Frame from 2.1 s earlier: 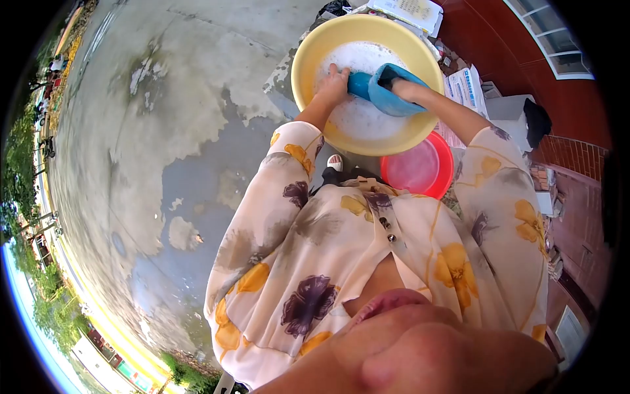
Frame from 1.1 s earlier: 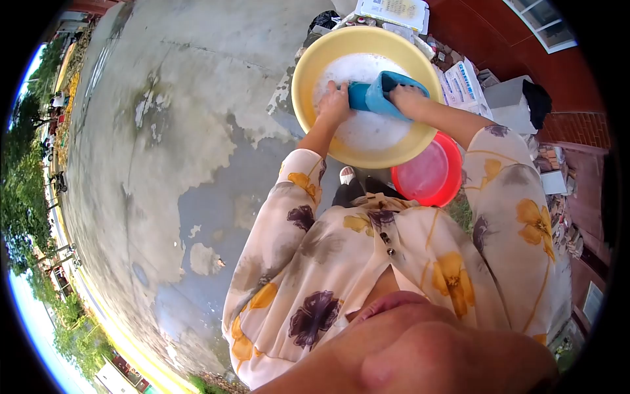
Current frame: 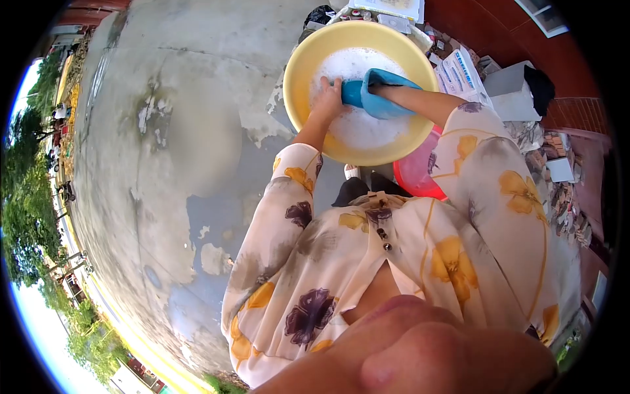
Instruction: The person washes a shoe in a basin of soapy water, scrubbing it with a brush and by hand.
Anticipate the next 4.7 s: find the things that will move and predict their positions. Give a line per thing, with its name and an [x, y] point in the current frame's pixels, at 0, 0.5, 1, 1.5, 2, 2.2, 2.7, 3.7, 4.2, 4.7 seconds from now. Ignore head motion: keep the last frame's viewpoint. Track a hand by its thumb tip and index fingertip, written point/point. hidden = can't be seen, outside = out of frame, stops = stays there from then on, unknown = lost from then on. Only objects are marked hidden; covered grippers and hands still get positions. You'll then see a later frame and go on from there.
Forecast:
blue slide slipper: [377, 95] [376, 94] [375, 94] [374, 97] [375, 93] [373, 96] [375, 94] [374, 97] [373, 95] [365, 86]
left hand: [345, 106]/[339, 77] [347, 107]/[339, 77] [345, 108]/[340, 80] [341, 104]/[339, 77] [345, 107]/[340, 77] [343, 106]/[340, 77] [347, 108]/[339, 77] [344, 108]/[339, 78] [344, 105]/[339, 75] [344, 107]/[322, 83]
right hand: [367, 90]/[365, 90] [375, 95]/[373, 92] [392, 100]/[391, 97] [372, 80]/[365, 86] [368, 90]/[368, 90] [362, 90]/[361, 92] [374, 93]/[372, 92] [365, 91]/[363, 87] [361, 91]/[361, 83] [397, 89]/[389, 81]

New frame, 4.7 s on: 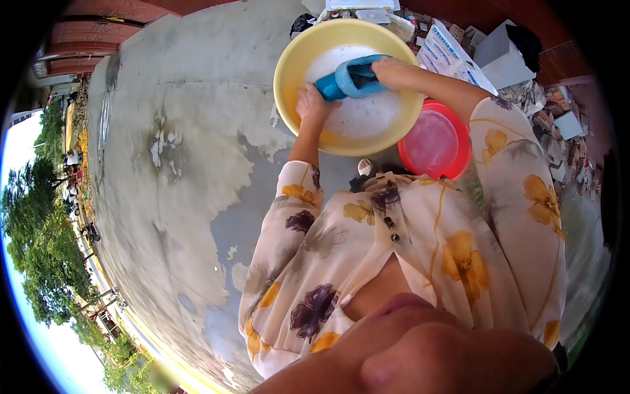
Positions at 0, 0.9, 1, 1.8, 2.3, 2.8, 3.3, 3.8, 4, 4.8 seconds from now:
blue slide slipper: [350, 79] [350, 80] [350, 78] [356, 79] [366, 79] [374, 78] [371, 80] [373, 79] [374, 76] [368, 74]
small dark scrubbing brush: [367, 72] [357, 76] [353, 78] [358, 81] [372, 79] [378, 79] [376, 80] [374, 82] [373, 83] [368, 82]
left hand: [336, 103]/[311, 85] [349, 107]/[316, 95] [349, 107]/[316, 95] [350, 107]/[321, 98] [356, 108]/[331, 70] [361, 104]/[347, 71] stops
right hand: [380, 74]/[371, 68] [372, 77]/[371, 72] [368, 81]/[367, 77] [370, 79]/[370, 71] [383, 78]/[384, 74] [382, 84]/[386, 77] [373, 84]/[380, 79] [372, 103]/[372, 88] [371, 90]/[379, 82] [379, 98]/[377, 80]

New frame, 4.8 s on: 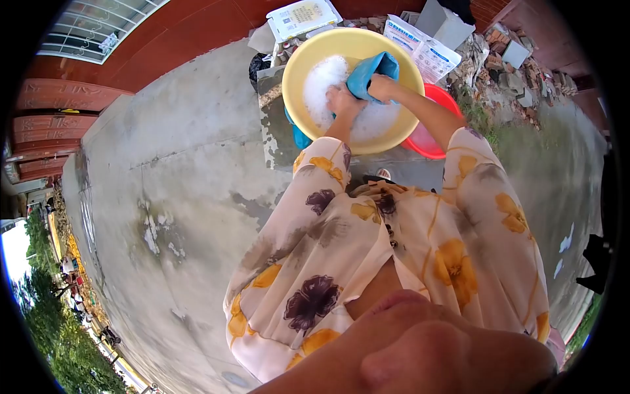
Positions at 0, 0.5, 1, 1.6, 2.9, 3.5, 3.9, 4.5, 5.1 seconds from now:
blue slide slipper: [366, 78] [333, 69] [344, 76] [346, 78] [340, 71] [342, 79] [335, 68] [328, 82] [340, 80]
small dark scrubbing brush: [369, 85] hidden hidden hidden [346, 65] hidden hidden hidden hidden
left hand: [371, 102]/[346, 83] [356, 95]/[326, 92] [357, 93]/[323, 95] [351, 97]/[325, 94] [354, 94]/[329, 90] [355, 94]/[326, 89] [355, 93]/[325, 89] [347, 98]/[321, 101] [347, 101]/[325, 98]
right hand: [385, 96]/[374, 81] [351, 65]/[353, 63] [340, 79]/[341, 72] [348, 79]/[346, 73] [347, 65]/[344, 63] [352, 76]/[353, 73] [348, 65]/[344, 60] [343, 73]/[340, 70] [353, 72]/[351, 68]

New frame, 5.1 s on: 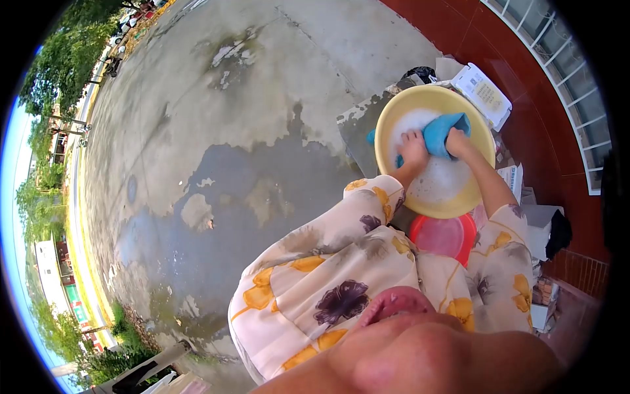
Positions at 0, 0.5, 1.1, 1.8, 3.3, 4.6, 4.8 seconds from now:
left hand: [425, 150]/[418, 130] [424, 148]/[419, 129] [426, 147]/[419, 128] [428, 149]/[418, 125] [429, 151]/[420, 124] [419, 135]/[418, 115] [418, 135]/[416, 116]
right hand: [452, 143]/[455, 140] [443, 139]/[445, 132] [440, 143]/[440, 139] [451, 133]/[452, 132] [448, 138]/[451, 135] [440, 134]/[442, 132] [430, 134]/[432, 130]

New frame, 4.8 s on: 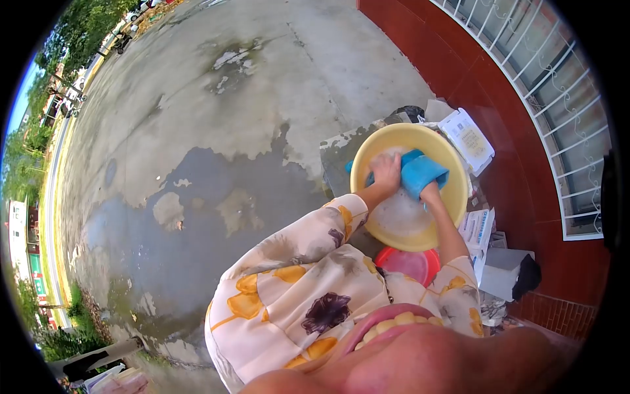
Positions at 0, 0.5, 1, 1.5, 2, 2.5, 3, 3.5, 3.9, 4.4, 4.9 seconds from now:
blue slide slipper: [418, 174] [417, 173] [409, 172] [404, 175] [403, 178] [402, 177] [402, 177] [406, 181] [411, 185] stops
left hand: [394, 170]/[396, 152] [394, 170]/[393, 157] [398, 181]/[386, 164] [402, 188]/[384, 173] [404, 193]/[390, 176] [404, 193]/[388, 179] [406, 194]/[387, 177] [407, 196]/[389, 178] stops
right hand: [406, 171]/[409, 167] [408, 169]/[411, 171] [403, 168]/[412, 165] [401, 173]/[412, 171] [408, 177]/[412, 176] [402, 176]/[408, 174] [403, 176]/[409, 174] [406, 180]/[413, 177] [414, 188]/[420, 185] stops

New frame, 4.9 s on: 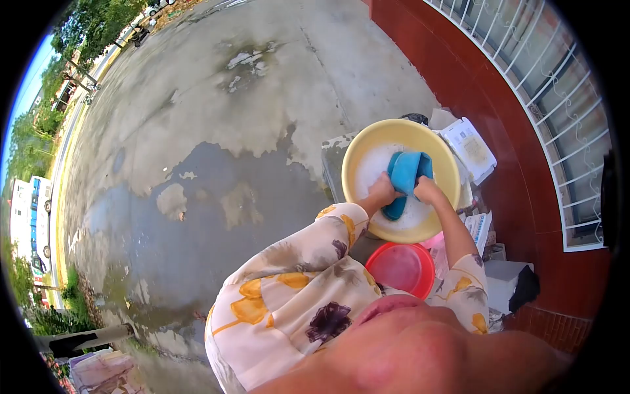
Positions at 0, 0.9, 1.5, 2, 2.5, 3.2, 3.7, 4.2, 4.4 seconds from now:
right hand: [410, 183]/[414, 182] [400, 176]/[411, 171] [402, 184]/[412, 177] [398, 183]/[407, 172] [400, 179]/[409, 173] [398, 177]/[406, 173] [408, 181]/[410, 175] stops

